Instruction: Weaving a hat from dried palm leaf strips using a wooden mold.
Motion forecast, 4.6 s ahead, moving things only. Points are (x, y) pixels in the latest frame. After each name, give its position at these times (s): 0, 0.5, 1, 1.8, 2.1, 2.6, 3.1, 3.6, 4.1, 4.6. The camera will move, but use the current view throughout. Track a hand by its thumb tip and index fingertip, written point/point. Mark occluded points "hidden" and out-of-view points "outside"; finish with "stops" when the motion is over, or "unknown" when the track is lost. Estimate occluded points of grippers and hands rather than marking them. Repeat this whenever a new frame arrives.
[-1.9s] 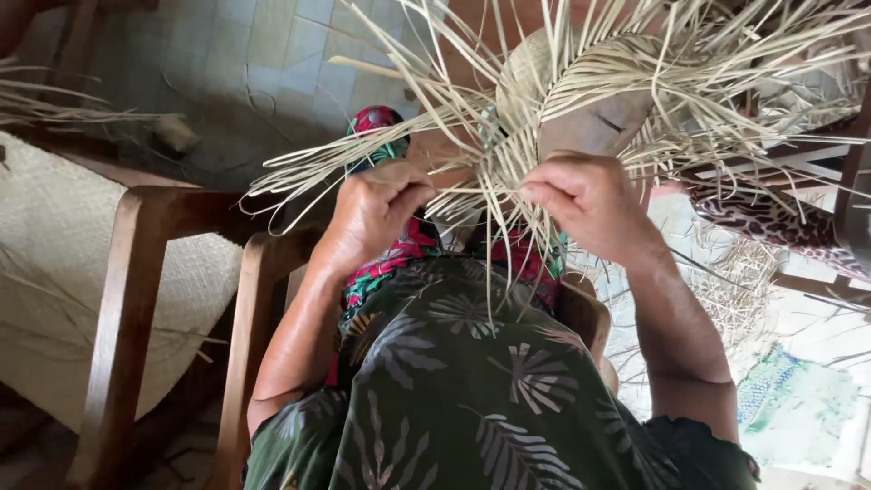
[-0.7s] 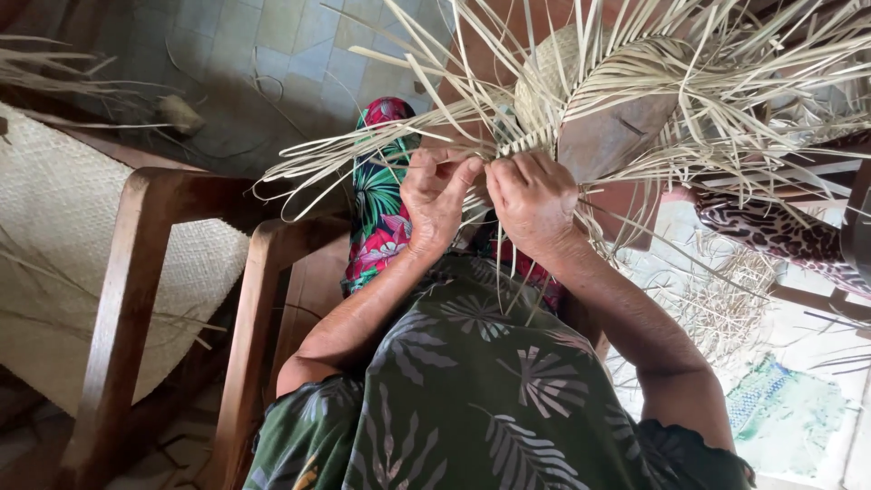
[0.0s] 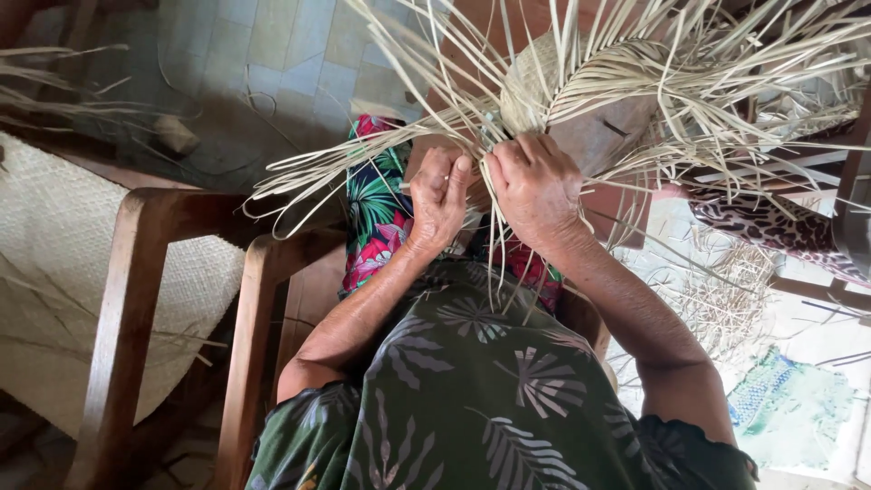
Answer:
left hand: (463, 156)/(469, 167) (474, 159)/(464, 175) (472, 161)/(467, 174) (476, 168)/(470, 170) (478, 170)/(476, 167) (480, 166)/(480, 164) (478, 170)/(478, 167) (480, 172)/(476, 184) (477, 159)/(472, 170) (481, 156)/(482, 159)
right hand: (487, 151)/(499, 154) (746, 5)/(748, 57) (548, 162)/(565, 134) (497, 153)/(474, 134) (478, 176)/(476, 169) (483, 181)/(488, 175) (479, 180)/(481, 173) (477, 160)/(487, 158) (490, 179)/(487, 172) (481, 151)/(483, 151)

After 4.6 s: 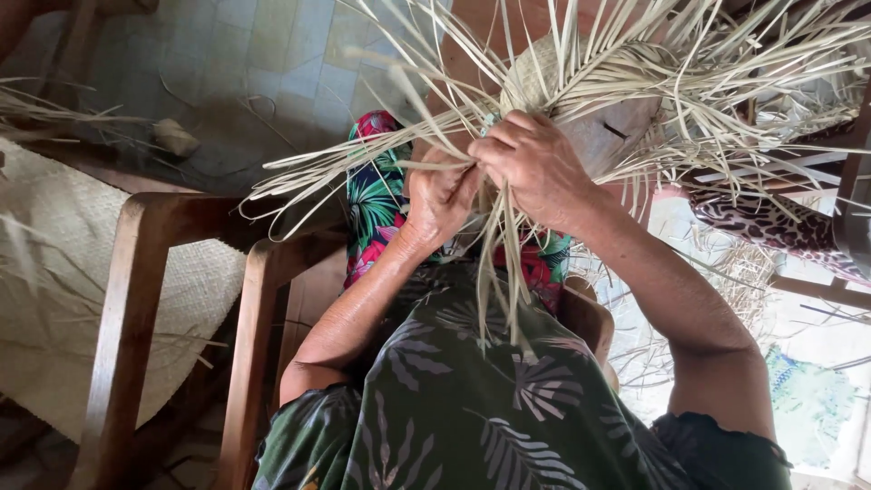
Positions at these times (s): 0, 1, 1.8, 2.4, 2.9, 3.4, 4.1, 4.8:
left hand: (481, 161)/(481, 163) (487, 164)/(477, 169) (494, 159)/(494, 157) (492, 149)/(494, 155) (489, 150)/(484, 154) (499, 146)/(497, 149) (507, 146)/(506, 144) (503, 138)/(497, 132)
right hand: (480, 156)/(482, 155) (491, 150)/(493, 150) (496, 157)/(498, 159) (507, 168)/(503, 169) (491, 144)/(502, 139) (512, 157)/(506, 157) (503, 132)/(500, 118) (512, 125)/(509, 126)

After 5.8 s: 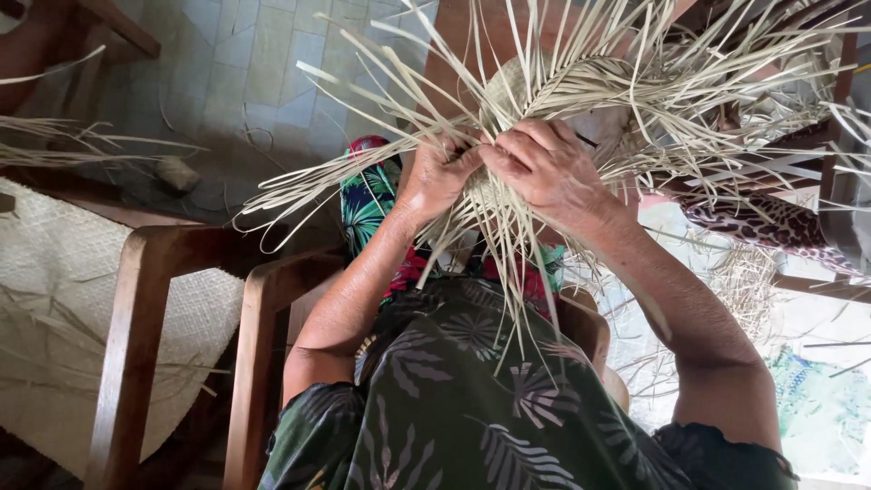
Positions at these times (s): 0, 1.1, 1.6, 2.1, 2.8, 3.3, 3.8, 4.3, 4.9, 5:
left hand: (490, 151)/(492, 153) (496, 144)/(493, 133) (502, 150)/(493, 139) (502, 148)/(505, 136) (497, 148)/(500, 141) (504, 147)/(501, 147) (510, 138)/(514, 130) (520, 142)/(513, 144) (510, 133)/(508, 127) (512, 132)/(511, 125)
right hand: (499, 149)/(493, 146) (504, 157)/(506, 156) (502, 129)/(503, 127) (508, 137)/(504, 132) (512, 135)/(507, 136) (507, 143)/(511, 130) (518, 160)/(517, 158) (516, 154)/(505, 163) (547, 119)/(544, 125) (545, 132)/(542, 137)

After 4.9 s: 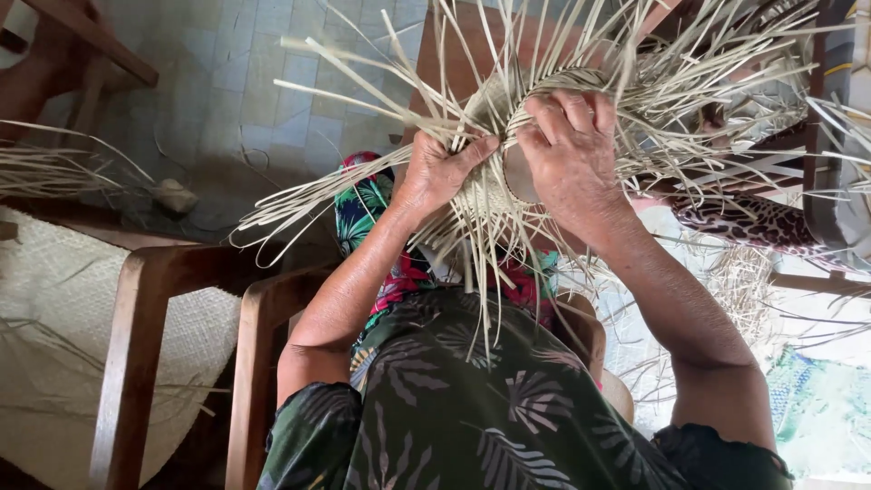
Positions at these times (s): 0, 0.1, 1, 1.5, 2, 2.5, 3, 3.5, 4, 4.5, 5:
thin palm leaf sliver: hidden hidden hidden hidden hidden hidden hidden hidden hidden (295, 227) (229, 252)
left hand: (495, 143)/(494, 137) (498, 141)/(496, 135) (505, 151)/(497, 139) (514, 146)/(506, 111) (505, 147)/(498, 140) (461, 174)/(450, 167) (443, 166)/(446, 154) (449, 191)/(419, 141) (462, 157)/(457, 146) (311, 229)/(297, 231) (210, 261)/(223, 253)
right hand: (530, 128)/(527, 134) (529, 141)/(527, 146) (515, 193)/(511, 186) (625, 276)/(615, 275) (707, 352)/(691, 339) (436, 225)/(431, 209) (450, 224)/(477, 222) (439, 208)/(507, 141) (464, 214)/(473, 182) stops

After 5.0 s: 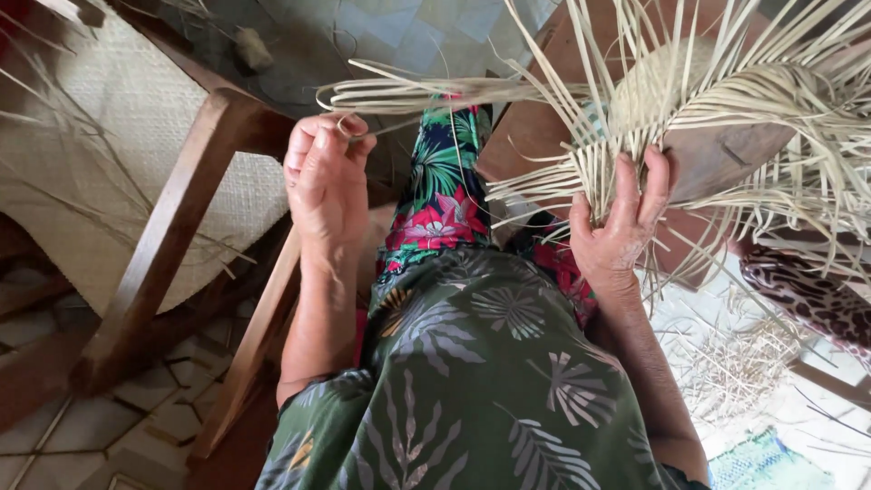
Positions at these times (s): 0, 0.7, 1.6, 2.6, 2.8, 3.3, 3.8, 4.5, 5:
thin palm leaf sliver: (357, 131) (456, 164) (508, 280) (471, 286) stops
left hand: (322, 133)/(335, 130) (469, 223)/(479, 210) (514, 275)/(518, 285) (430, 157)/(434, 148) (358, 95)/(369, 98) (437, 108)/(433, 116) (461, 125)/(447, 110) (473, 146)/(460, 147) (411, 163)/(400, 178)
right hand: (582, 188)/(619, 155) (633, 209)/(656, 182) (536, 281)/(532, 276) (552, 363)/(551, 330) (555, 340)/(549, 308) (548, 333)/(536, 302) (553, 327)/(539, 305) (560, 333)/(546, 309) (669, 163)/(676, 140)

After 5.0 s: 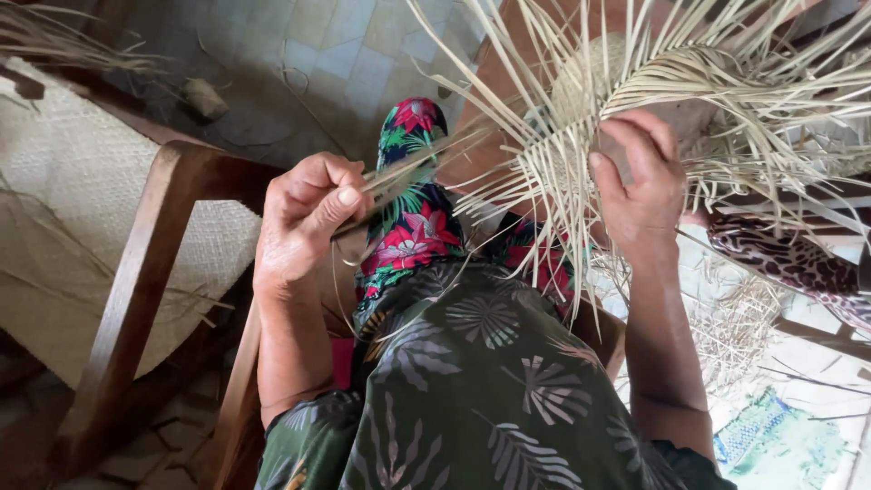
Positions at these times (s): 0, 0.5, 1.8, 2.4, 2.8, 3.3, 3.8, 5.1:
long dried palm leaf strip: hidden hidden (469, 149) (540, 217) (560, 231) (536, 224) (537, 230) (575, 239)
left hand: (355, 188)/(348, 203) (34, 406)/(73, 411) (436, 165)/(442, 175) (513, 204)/(503, 221) (547, 235)/(559, 222) (469, 162)/(477, 164) (506, 206)/(524, 215) (575, 238)/(578, 236)
right hand: (607, 152)/(607, 129) (610, 157)/(609, 139) (853, 257)/(824, 266) (600, 244)/(581, 252) (568, 237)/(565, 250) (621, 302)/(595, 283) (694, 276)/(691, 274) (590, 255)/(580, 231)

